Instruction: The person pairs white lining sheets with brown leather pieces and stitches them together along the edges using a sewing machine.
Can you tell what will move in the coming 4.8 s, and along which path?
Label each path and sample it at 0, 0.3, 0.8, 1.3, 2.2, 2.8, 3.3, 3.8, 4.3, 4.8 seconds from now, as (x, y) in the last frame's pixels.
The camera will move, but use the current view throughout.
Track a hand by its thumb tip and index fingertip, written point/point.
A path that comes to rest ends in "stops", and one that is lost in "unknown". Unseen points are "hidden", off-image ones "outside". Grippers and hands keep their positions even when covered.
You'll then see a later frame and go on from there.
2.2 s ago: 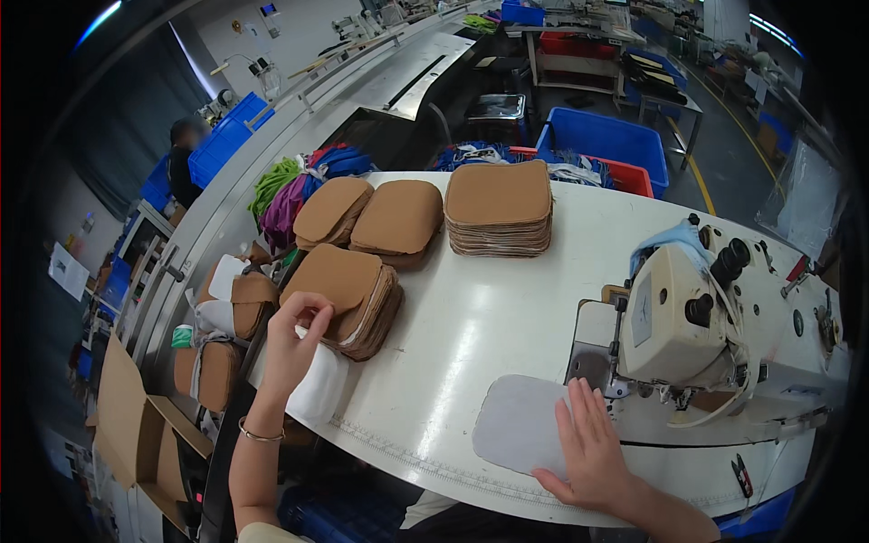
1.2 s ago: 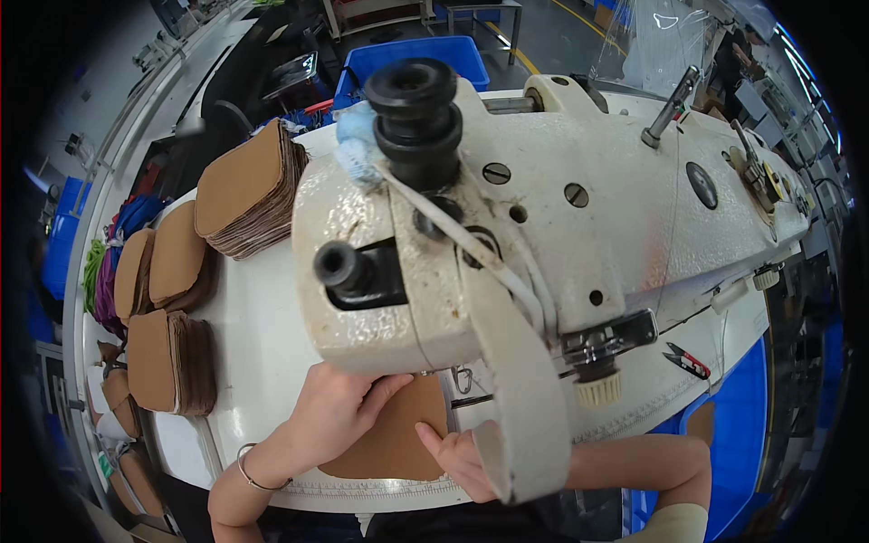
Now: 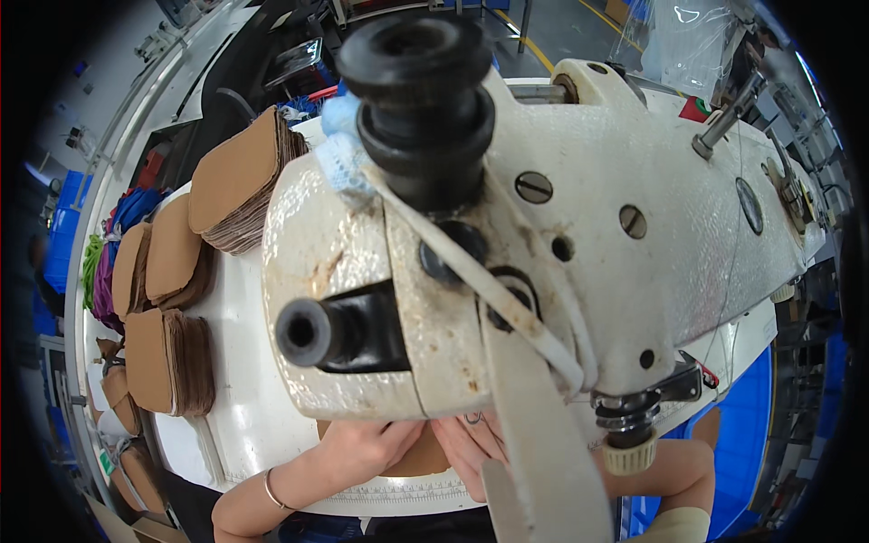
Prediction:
brown leather piece: (414, 451) (416, 441) (420, 425) (423, 409) hidden hidden hidden (408, 440) (412, 433) (412, 414)
left hand: (410, 420)/(429, 394) (419, 386)/(434, 360) (417, 372)/(436, 344) (425, 414)/(438, 381) (414, 423)/(421, 404) (398, 407)/(419, 377) (410, 369)/(434, 334) (438, 379)/(452, 343) (365, 418)/(379, 393) (386, 422)/(392, 391)
right hand: (471, 453)/(458, 435) (447, 432)/(430, 410) (461, 406)/(442, 384) (461, 413)/(446, 397) (481, 448)/(464, 433) (491, 427)/(494, 424) (476, 392)/(473, 379) (471, 389)/(471, 380) (498, 435)/(510, 434) (505, 448)/(489, 431)

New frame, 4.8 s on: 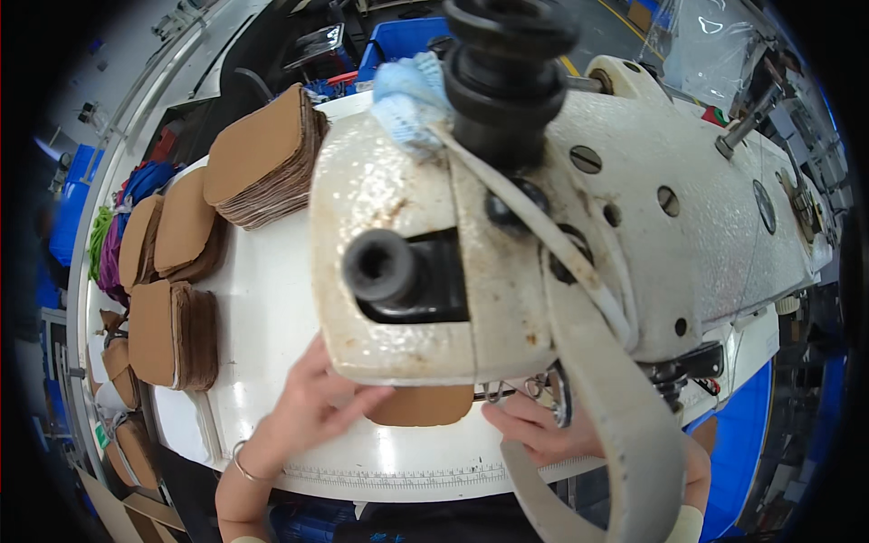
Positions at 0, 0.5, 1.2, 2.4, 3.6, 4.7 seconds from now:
left hand: (392, 406)/(401, 375) (415, 434)/(431, 406) (408, 414)/(430, 405) (414, 358)/(436, 331) (418, 380)/(439, 361) (399, 358)/(430, 336)
right hand: (509, 439)/(495, 421) (501, 439)/(485, 421) (483, 439)/(462, 419) (486, 385)/(486, 371) (492, 385)/(497, 369) (484, 371)/(484, 357)

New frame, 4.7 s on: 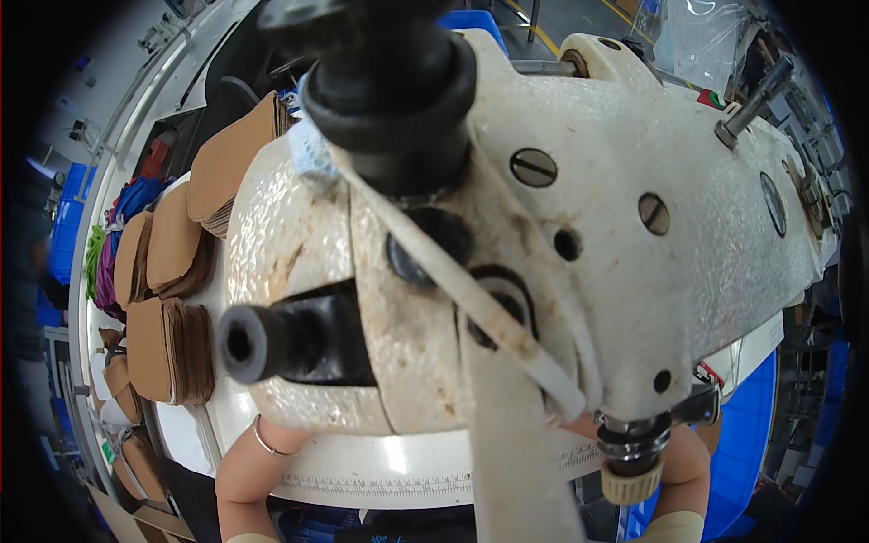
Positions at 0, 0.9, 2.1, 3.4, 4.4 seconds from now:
brown leather piece: hidden (376, 473) (605, 307) (642, 289) (642, 289)
brown leather piece: (148, 349) (148, 349) (148, 349) (379, 418) (393, 386)
left hand: (389, 366)/(419, 343) (382, 504)/(394, 462) (291, 386)/(284, 334) (308, 429)/(305, 408) (185, 437)/(186, 432)
right hand: (478, 375)/(477, 360) (517, 370)/(493, 356) (630, 292)/(632, 272) (440, 451)/(414, 424) (247, 470)/(214, 447)

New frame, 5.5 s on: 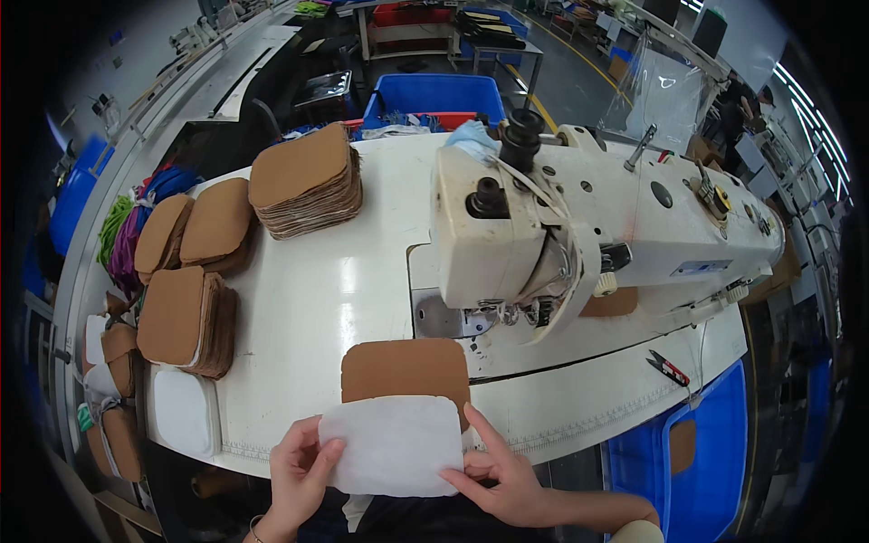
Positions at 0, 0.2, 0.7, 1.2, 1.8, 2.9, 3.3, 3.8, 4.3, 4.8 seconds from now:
white lining sheet: (392, 444) (387, 415) (397, 401) (397, 411) (401, 408) (410, 402) (415, 396) (418, 389) (425, 371) (425, 371)
brown leather piece: (171, 314) (171, 314) (171, 314) (171, 314) (171, 314) (171, 314) (171, 314) (168, 309) (358, 421) (398, 412)
left hand: (339, 444)/(334, 421) (330, 408)/(303, 373) (345, 390)/(348, 374) (346, 400)/(345, 383) (352, 396)/(354, 377) (405, 412)/(404, 351) (222, 378)/(219, 363) (186, 352)/(181, 341) (386, 468)/(385, 432) (405, 375)/(406, 366)
right hand: (450, 475)/(454, 416) (459, 464)/(445, 433) (489, 434)/(473, 415) (479, 453)/(472, 438) (484, 442)/(472, 429) (424, 430)/(423, 365) (427, 425)/(421, 357) (438, 422)/(429, 352) (389, 424)/(371, 426) (461, 446)/(438, 418)

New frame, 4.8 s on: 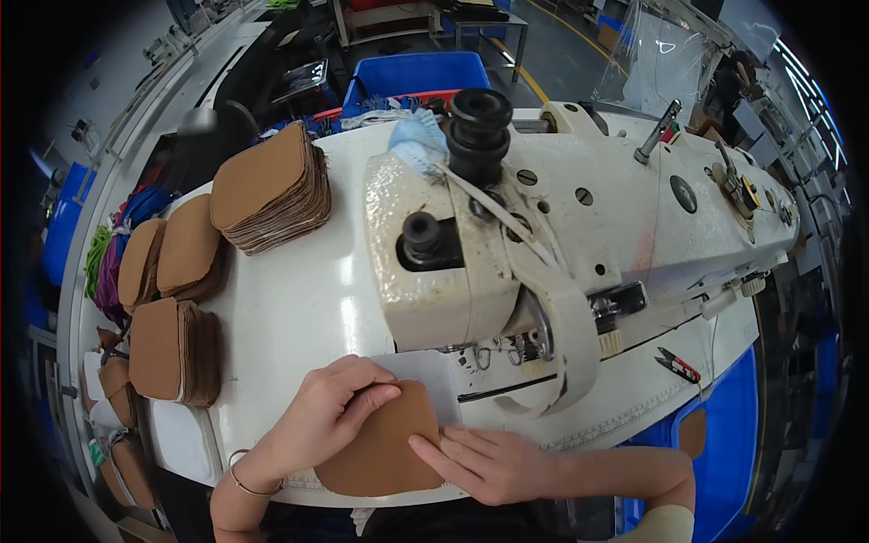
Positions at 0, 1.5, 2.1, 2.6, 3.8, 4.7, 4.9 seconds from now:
brown leather piece: (382, 441) (421, 416) hidden hidden hidden (417, 422) (413, 420)
left hand: (388, 397)/(389, 387) (424, 394)/(436, 366) (425, 375)/(441, 344) (406, 419)/(414, 400) (380, 389)/(407, 368) (416, 378)/(427, 349) (419, 367)/(437, 343)
right hand: (455, 465)/(427, 439) (460, 441)/(443, 424) (459, 405)/(452, 394) (483, 431)/(459, 408) (490, 422)/(485, 415) (466, 382)/(467, 372) (465, 388)/(464, 377)

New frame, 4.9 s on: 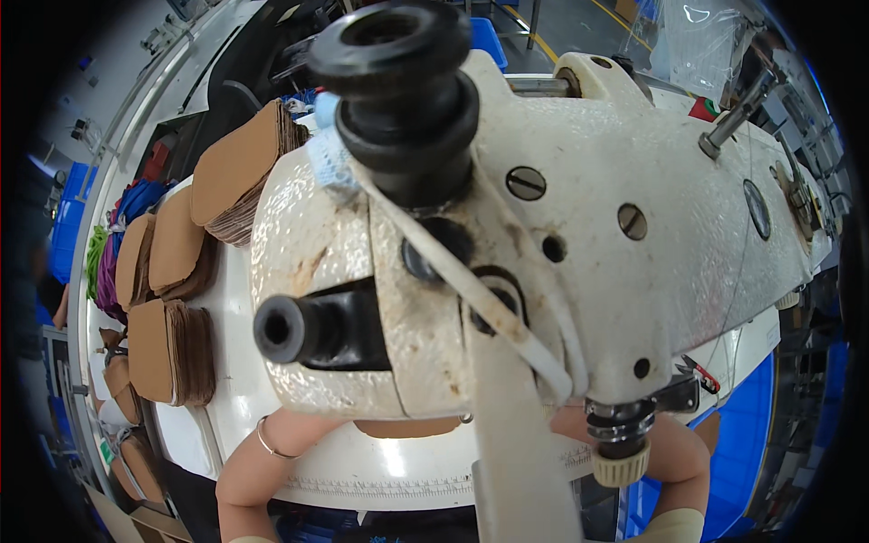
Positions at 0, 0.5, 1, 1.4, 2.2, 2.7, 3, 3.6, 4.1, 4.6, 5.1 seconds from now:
brown leather piece: (407, 426) (406, 410) (427, 415) hidden hidden hidden hidden hidden hidden hidden hidden
left hand: (415, 369)/(434, 345) (354, 389)/(369, 368) (438, 445)/(440, 400) (407, 434)/(417, 411) (410, 439)/(423, 413) (388, 414)/(427, 388) (378, 361)/(400, 320) (401, 382)/(427, 356) (393, 372)/(413, 349) (407, 401)/(424, 371) (388, 403)/(415, 373)
right hand: (468, 386)/(467, 374) (506, 424)/(510, 424) (502, 427)/(489, 418) (489, 447)/(464, 426) (488, 450)/(464, 429) (484, 416)/(495, 416) (470, 385)/(467, 372) (485, 393)/(486, 382) (482, 387)/(483, 376) (492, 403)/(490, 387) (484, 402)/(481, 386)

